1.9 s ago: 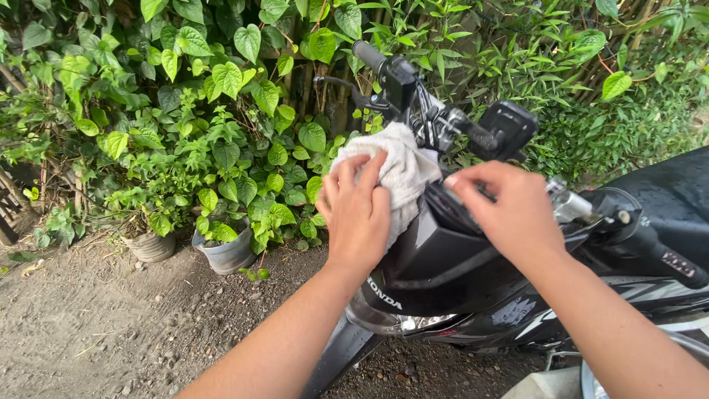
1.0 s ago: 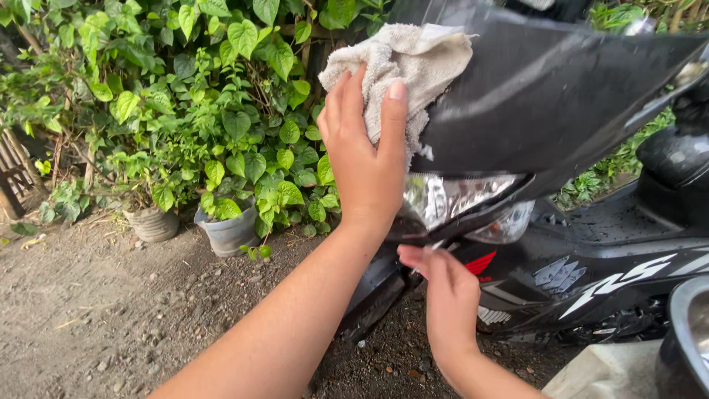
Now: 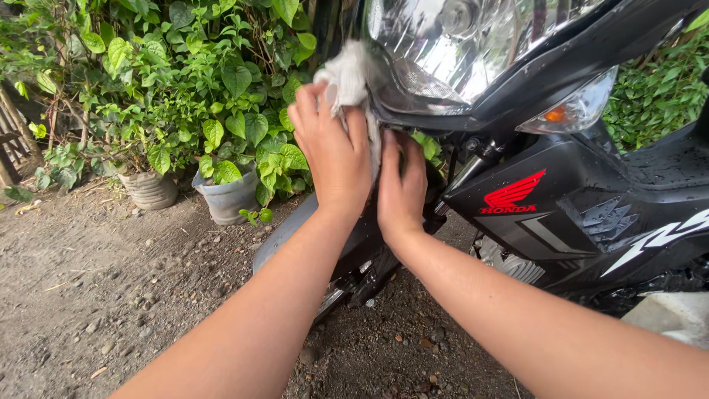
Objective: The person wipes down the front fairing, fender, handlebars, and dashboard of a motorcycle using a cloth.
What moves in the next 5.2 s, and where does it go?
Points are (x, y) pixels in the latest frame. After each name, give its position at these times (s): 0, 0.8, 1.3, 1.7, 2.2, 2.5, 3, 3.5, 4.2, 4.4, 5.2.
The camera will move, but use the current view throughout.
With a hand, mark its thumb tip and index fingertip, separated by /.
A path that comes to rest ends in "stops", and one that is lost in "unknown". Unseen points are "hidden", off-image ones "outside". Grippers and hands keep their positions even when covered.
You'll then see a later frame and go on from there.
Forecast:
white cleaning cloth: (352, 94) (339, 175) (318, 209) (361, 170) (352, 189) (307, 212) (349, 180) (361, 166) (394, 169) (383, 197) (401, 172)
left hand: (354, 110)/(344, 90) (364, 176)/(334, 158) (337, 230)/(306, 192) (392, 177)/(380, 152) (376, 166)/(361, 132) (323, 231)/(299, 186) (366, 174)/(349, 149) (390, 180)/(374, 149) (406, 213)/(412, 180) (374, 233)/(393, 198) (417, 188)/(418, 159)
right hand: (393, 139)/(393, 132) (390, 156)/(391, 139) (382, 154)/(391, 135) (387, 147)/(397, 124) (355, 158)/(347, 137) (324, 156)/(317, 133) (394, 150)/(398, 135) (409, 139)/(409, 127) (434, 210)/(432, 205) (461, 222)/(448, 221) (449, 202)/(433, 207)

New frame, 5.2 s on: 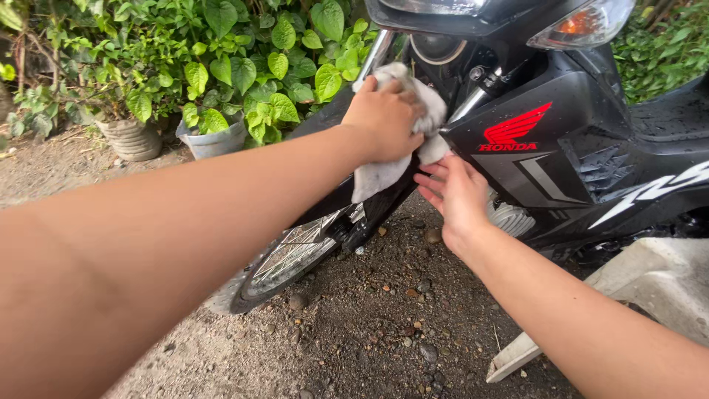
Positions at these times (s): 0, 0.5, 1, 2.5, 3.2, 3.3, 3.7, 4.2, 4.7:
white cleaning cloth: (401, 124) (340, 144) (335, 146) (362, 115) (351, 128) (362, 129) (368, 133) (367, 132) (391, 127)
left hand: (417, 140)/(418, 110) (360, 160)/(331, 108) (364, 151)/(337, 115) (252, 172)/(239, 148) (312, 153)/(296, 102) (316, 159)/(301, 100) (309, 154)/(291, 94) (317, 145)/(296, 99) (276, 125)/(251, 90)
right hand: (450, 155)/(432, 161) (373, 115)/(368, 85) (365, 104)/(360, 80) (325, 101)/(331, 77) (337, 154)/(332, 112) (332, 151)/(339, 109) (348, 110)/(373, 90) (353, 113)/(375, 91) (370, 89)/(375, 83)

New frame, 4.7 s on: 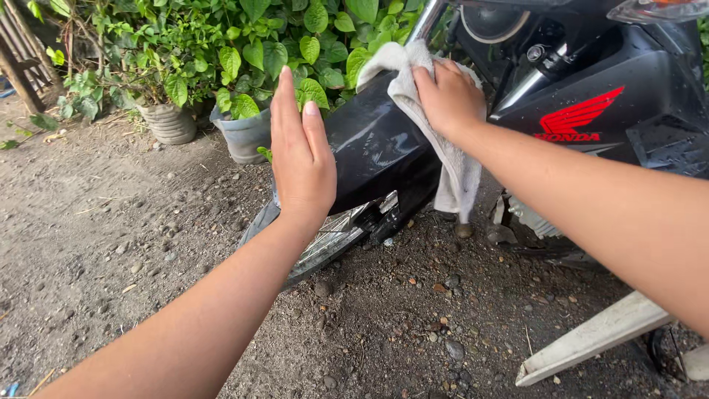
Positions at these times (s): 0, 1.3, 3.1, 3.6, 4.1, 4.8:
white cleaning cloth: (432, 111) (401, 143) (571, 32) hidden hidden (445, 43)
left hand: (314, 106)/(289, 67) (418, 164)/(385, 117) outside unknown
right hand: (413, 68)/(417, 61) (417, 80)/(393, 84) outside unknown

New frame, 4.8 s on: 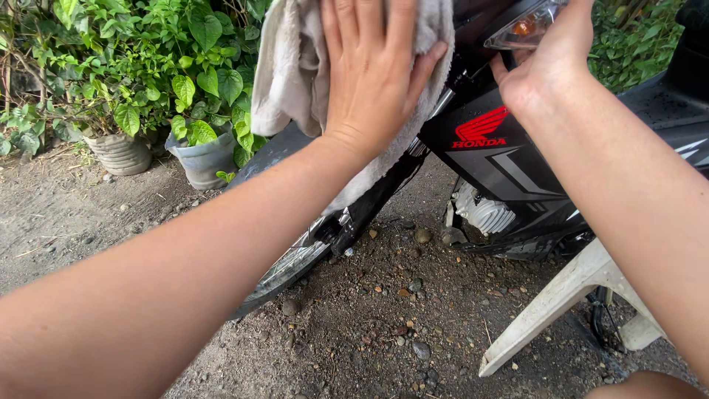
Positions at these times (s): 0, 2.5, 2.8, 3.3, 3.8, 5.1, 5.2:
white cleaning cloth: (343, 78) outside outside (430, 35) outside outside outside
left hand: (439, 42)/outside outside outside outside outside outside outside
right hand: outside/(533, 2) (560, 64)/(511, 52) (577, 33)/(491, 53) outside outside outside outside

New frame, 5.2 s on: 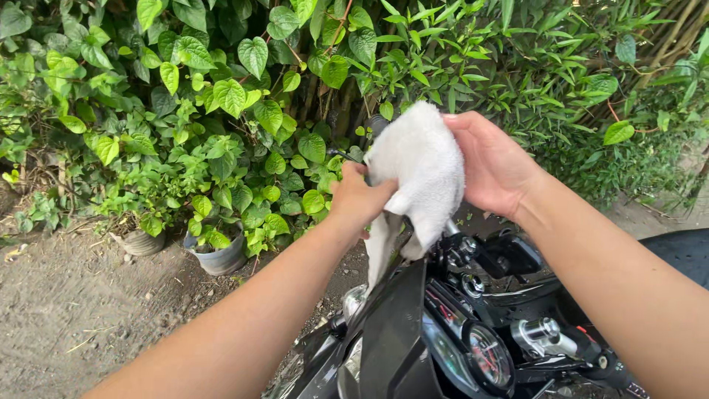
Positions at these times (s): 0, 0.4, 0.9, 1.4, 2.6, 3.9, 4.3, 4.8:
white cleaning cloth: (415, 177) (375, 172) (378, 163) (377, 161) (376, 168) (363, 157) (358, 169) (379, 177)
left hand: (399, 168)/(368, 165) (362, 125)/(384, 129) (417, 161)/(422, 143) (402, 147)/(383, 130) (386, 136)/(379, 127) (370, 129)/(364, 125) (369, 121)/(362, 128) (379, 164)/(384, 165)
right hand: (438, 119)/(404, 126) (424, 131)/(414, 124) (397, 184)/(403, 164) (402, 186)/(414, 169) (396, 183)/(405, 169) (395, 178)/(403, 156) stops

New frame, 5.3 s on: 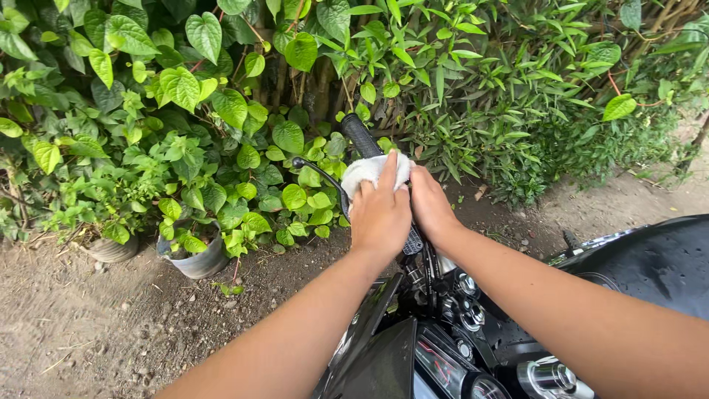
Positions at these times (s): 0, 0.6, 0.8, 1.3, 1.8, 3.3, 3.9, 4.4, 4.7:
white cleaning cloth: (374, 180) (389, 231) (386, 223) (380, 238) (382, 245) (328, 134) (354, 206) (334, 181) (476, 124)
left hand: (394, 184)/(384, 158) (397, 242)/(406, 215) (416, 251)/(412, 209) (420, 231)/(387, 210) (417, 227)/(386, 210) (314, 73)/(325, 86) (391, 152)/(338, 114) (366, 128)/(338, 115) (528, 69)/(541, 38)
right hand: (412, 165)/(397, 167) (424, 202)/(412, 193) (430, 204)/(411, 211) (429, 209)/(411, 211) (427, 215)/(416, 207) (430, 215)/(418, 212) (429, 221)/(419, 211) (425, 227)/(419, 208) (481, 124)/(450, 124)

